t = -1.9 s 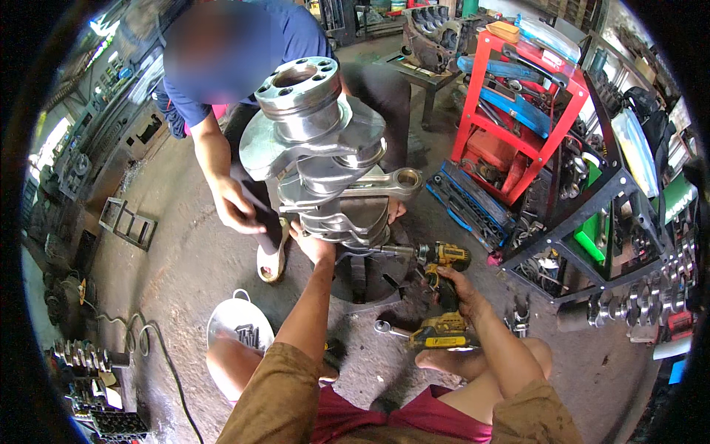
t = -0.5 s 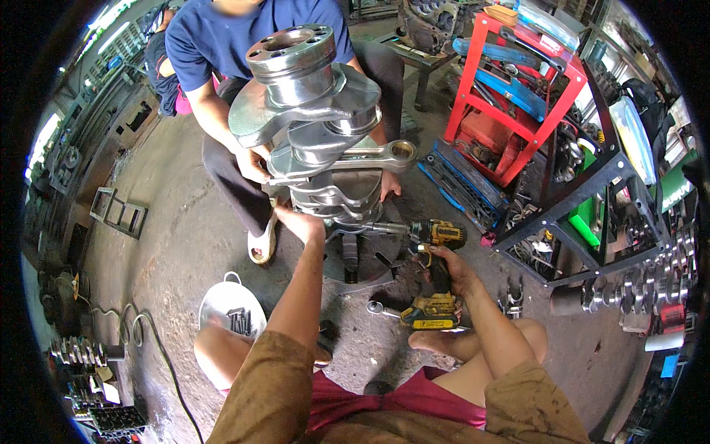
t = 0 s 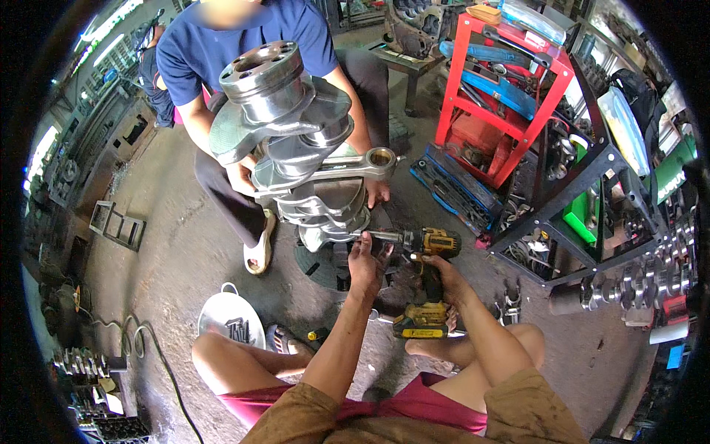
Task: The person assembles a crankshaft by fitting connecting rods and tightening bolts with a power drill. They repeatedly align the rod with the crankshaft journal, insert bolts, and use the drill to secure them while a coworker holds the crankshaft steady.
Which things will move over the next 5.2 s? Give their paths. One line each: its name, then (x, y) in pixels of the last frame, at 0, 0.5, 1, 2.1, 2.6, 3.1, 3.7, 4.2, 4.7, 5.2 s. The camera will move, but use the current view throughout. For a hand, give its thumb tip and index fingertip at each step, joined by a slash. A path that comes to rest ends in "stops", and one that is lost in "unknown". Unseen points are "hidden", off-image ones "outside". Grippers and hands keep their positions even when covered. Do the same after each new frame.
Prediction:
yellow and black cordless impact wrench: (433, 264) (431, 272) (440, 266) (437, 260) (436, 262) (404, 298) (407, 301) (387, 341) (396, 335) (400, 326)
steel deep socket: (384, 236) (379, 241) (392, 230) (386, 224) (385, 226) (336, 269) (249, 291) (283, 298) (290, 301) (311, 297)
left hand: (365, 232)/(372, 232) (358, 230)/(372, 230) (363, 228)/(371, 230) (363, 232)/(363, 235) (371, 235)/(374, 231) (308, 248)/(324, 256) (244, 270)/(245, 282) (244, 273)/(274, 286) (246, 278)/(281, 292) (264, 271)/(302, 288)
right hand: (425, 256)/(414, 258) (423, 269)/(413, 268) (436, 258)/(423, 257) (432, 253)/(417, 252) (428, 254)/(415, 252) (397, 327)/(396, 302) (405, 342)/(397, 305) (415, 314)/(363, 299) (383, 342)/(370, 297) (389, 338)/(383, 298)

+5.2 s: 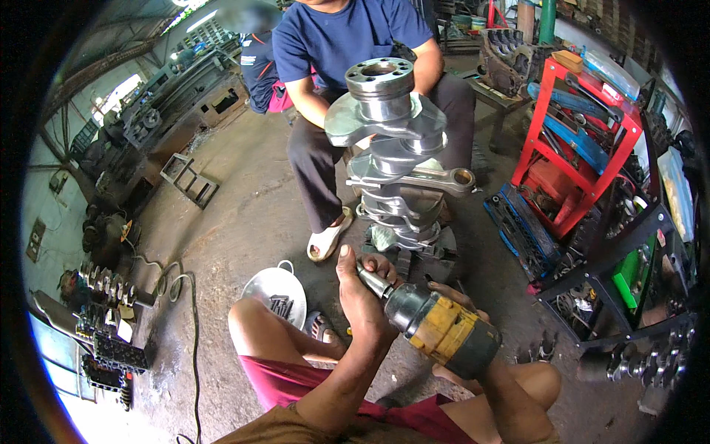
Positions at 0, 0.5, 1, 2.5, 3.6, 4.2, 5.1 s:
yellow and black cordless impact wrench: (442, 330) (502, 298) (486, 268) (487, 278) (456, 324) (458, 321) (452, 316)
steel deep socket: (373, 281) (462, 253) (450, 231) (453, 241) (414, 311) (428, 311) hidden
left hand: (339, 246)/(368, 271) (397, 248)/(400, 251) (360, 206)/(361, 199) (403, 278)/(416, 278) (401, 297)/(405, 303) (412, 300)/(419, 307) (381, 207)/(378, 216)
right hand: (428, 339)/(435, 300) (496, 292)/(483, 287) (479, 263)/(466, 262) (484, 275)/(471, 272) (450, 336)/(476, 314) (459, 337)/(481, 311) (410, 253)/(424, 213)

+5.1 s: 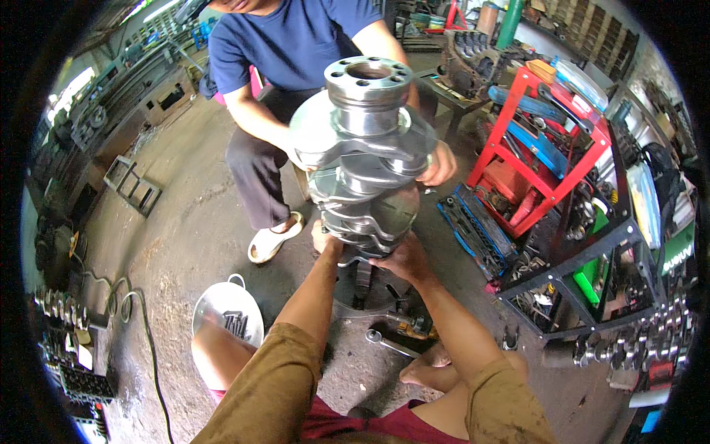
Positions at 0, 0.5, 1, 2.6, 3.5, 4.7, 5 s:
steel connecting rod: (331, 235) (306, 228) (298, 299) (287, 320) (293, 325) (348, 334) (356, 335)
curved steel rod cap: (383, 258) (412, 260) (380, 305) (374, 349) (375, 352) (370, 374) (380, 383)
left hand: (334, 215)/(331, 223) (296, 217)/(304, 234) (261, 271)/(273, 276) (246, 285)/(262, 301) (255, 288)/(268, 304) (320, 285)/(328, 306) (328, 285)/(337, 305)
right hand: (371, 265)/(385, 222) (400, 276)/(412, 244) (366, 336)/(372, 276) (347, 368)/(364, 307) (341, 372)/(363, 309) (378, 303)/(372, 289) (375, 315)/(372, 298)

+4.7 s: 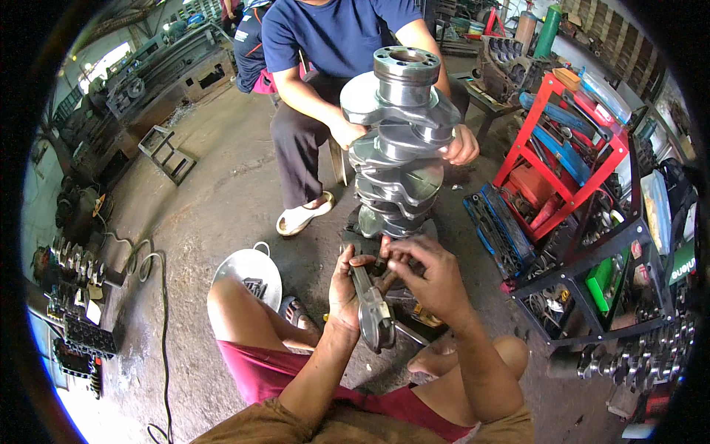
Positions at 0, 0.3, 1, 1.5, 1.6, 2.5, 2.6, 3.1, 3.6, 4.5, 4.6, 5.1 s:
steel connecting rod: (366, 294) (373, 294) (323, 275) (327, 278) (331, 280) (351, 281) (350, 281) (349, 285) (350, 285) (375, 296) (375, 294) (331, 259)
curved steel rod cap: (380, 336) (390, 345) (378, 297) (378, 299) (377, 302) (373, 296) (373, 296) (370, 299) (371, 300) (404, 336) (406, 333) (355, 268)
dark rod bolt: (380, 264) (392, 269) (391, 270) (387, 276) (388, 279) (390, 276) (385, 277) (382, 279) (382, 280) (415, 323) (417, 318) (350, 237)
left hand: (346, 245)/(351, 264) (354, 245)/(360, 261) (293, 245)/(302, 265) (303, 248)/(309, 266) (313, 250)/(315, 268) (333, 253)/(331, 270) (334, 253)/(331, 270) (334, 256)/(330, 272) (334, 258)/(331, 271) (349, 256)/(353, 276) (348, 256)/(350, 276) (306, 237)/(307, 257)
right hand: (398, 262)/(395, 250) (394, 276)/(393, 260) (397, 280)/(400, 257) (393, 290)/(394, 268) (395, 292)/(396, 270) (385, 303)/(402, 277) (378, 309)/(394, 279) (377, 309)/(401, 291) (375, 308)/(394, 281) (388, 290)/(384, 274) (387, 286)/(388, 272) (393, 300)/(396, 282)

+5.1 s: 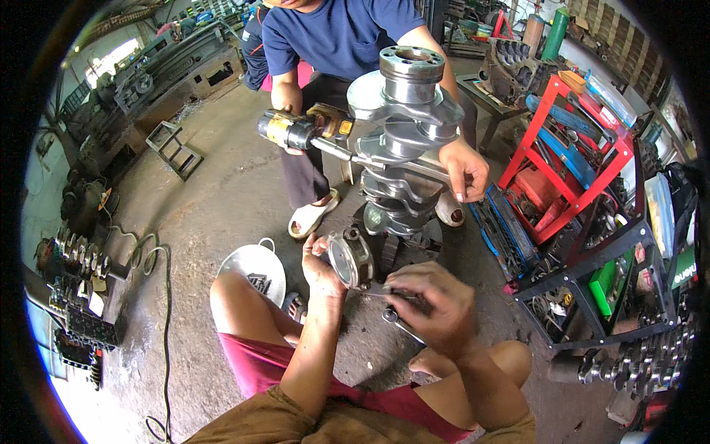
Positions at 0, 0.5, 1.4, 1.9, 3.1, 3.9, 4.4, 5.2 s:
steel connecting rod: (335, 255) (312, 255) (322, 256) (317, 258) (317, 257) (317, 257) (314, 259) (318, 268)
curved steel rod cap: (358, 264) (361, 270) (375, 274) (373, 275) (366, 275) (362, 274) (368, 273) (375, 285)
dark rod bolt: (355, 233) (359, 241) (377, 247) (376, 248) (369, 249) (362, 246) (373, 248) (382, 260)
left hand: (311, 233)/(311, 252) (280, 233)/(284, 256) (278, 232)/(287, 252) (273, 234)/(282, 255) (278, 235)/(283, 256) (283, 238)/(288, 258) (274, 236)/(282, 255) (274, 240)/(281, 259)
right hand: (395, 294)/(398, 277) (375, 301)/(381, 285) (387, 300)/(396, 294) (386, 307)/(391, 307) (386, 303)/(386, 300) (380, 314)/(383, 311) (382, 303)/(392, 293) (390, 291)/(399, 282)

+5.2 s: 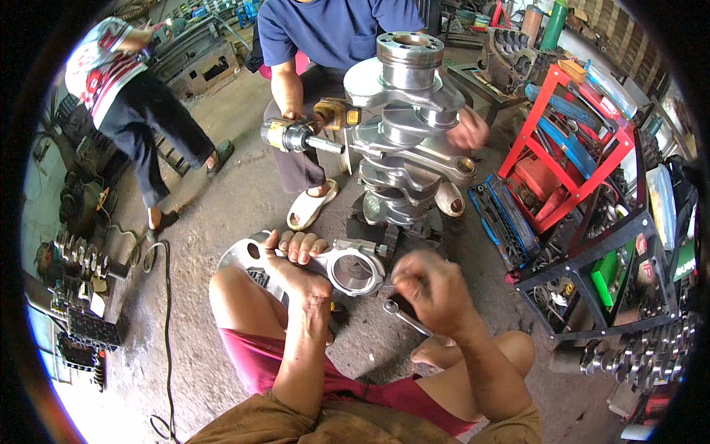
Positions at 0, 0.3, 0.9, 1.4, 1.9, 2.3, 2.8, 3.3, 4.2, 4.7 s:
steel connecting rod: (317, 260) (329, 264) (345, 265) (344, 274) (344, 278) (343, 273) (341, 269) (341, 271) (342, 275) (340, 255)
curved steel rod cap: (375, 275) (390, 286) (407, 290) (404, 304) (402, 308) (403, 305) (401, 300) (402, 303) (398, 305) (397, 293)
dark rod bolt: (382, 250) (403, 261) (416, 263) (412, 281) (414, 287) (413, 280) (407, 272) (407, 273) (402, 280) hidden
dark rod bolt: (384, 292) (394, 305) hidden hidden hidden hidden hidden hidden hidden hidden
left hand: (271, 232)/(280, 251) (285, 229)/(295, 251) (300, 227)/(310, 249) (301, 229)/(308, 252) (299, 233)/(306, 254) (298, 230)/(305, 255) (295, 228)/(301, 253) (294, 232)/(300, 256) (299, 234)/(303, 257) (368, 259)/(364, 265)
right hand: (391, 281)/(400, 272) (407, 265)/(411, 256) (422, 248)/(403, 251) (412, 250)/(402, 237) (416, 252)/(409, 240) (413, 269)/(408, 243) (413, 269)/(407, 249) (413, 272)/(411, 249) (403, 279)/(412, 276) (431, 256)/(428, 268)

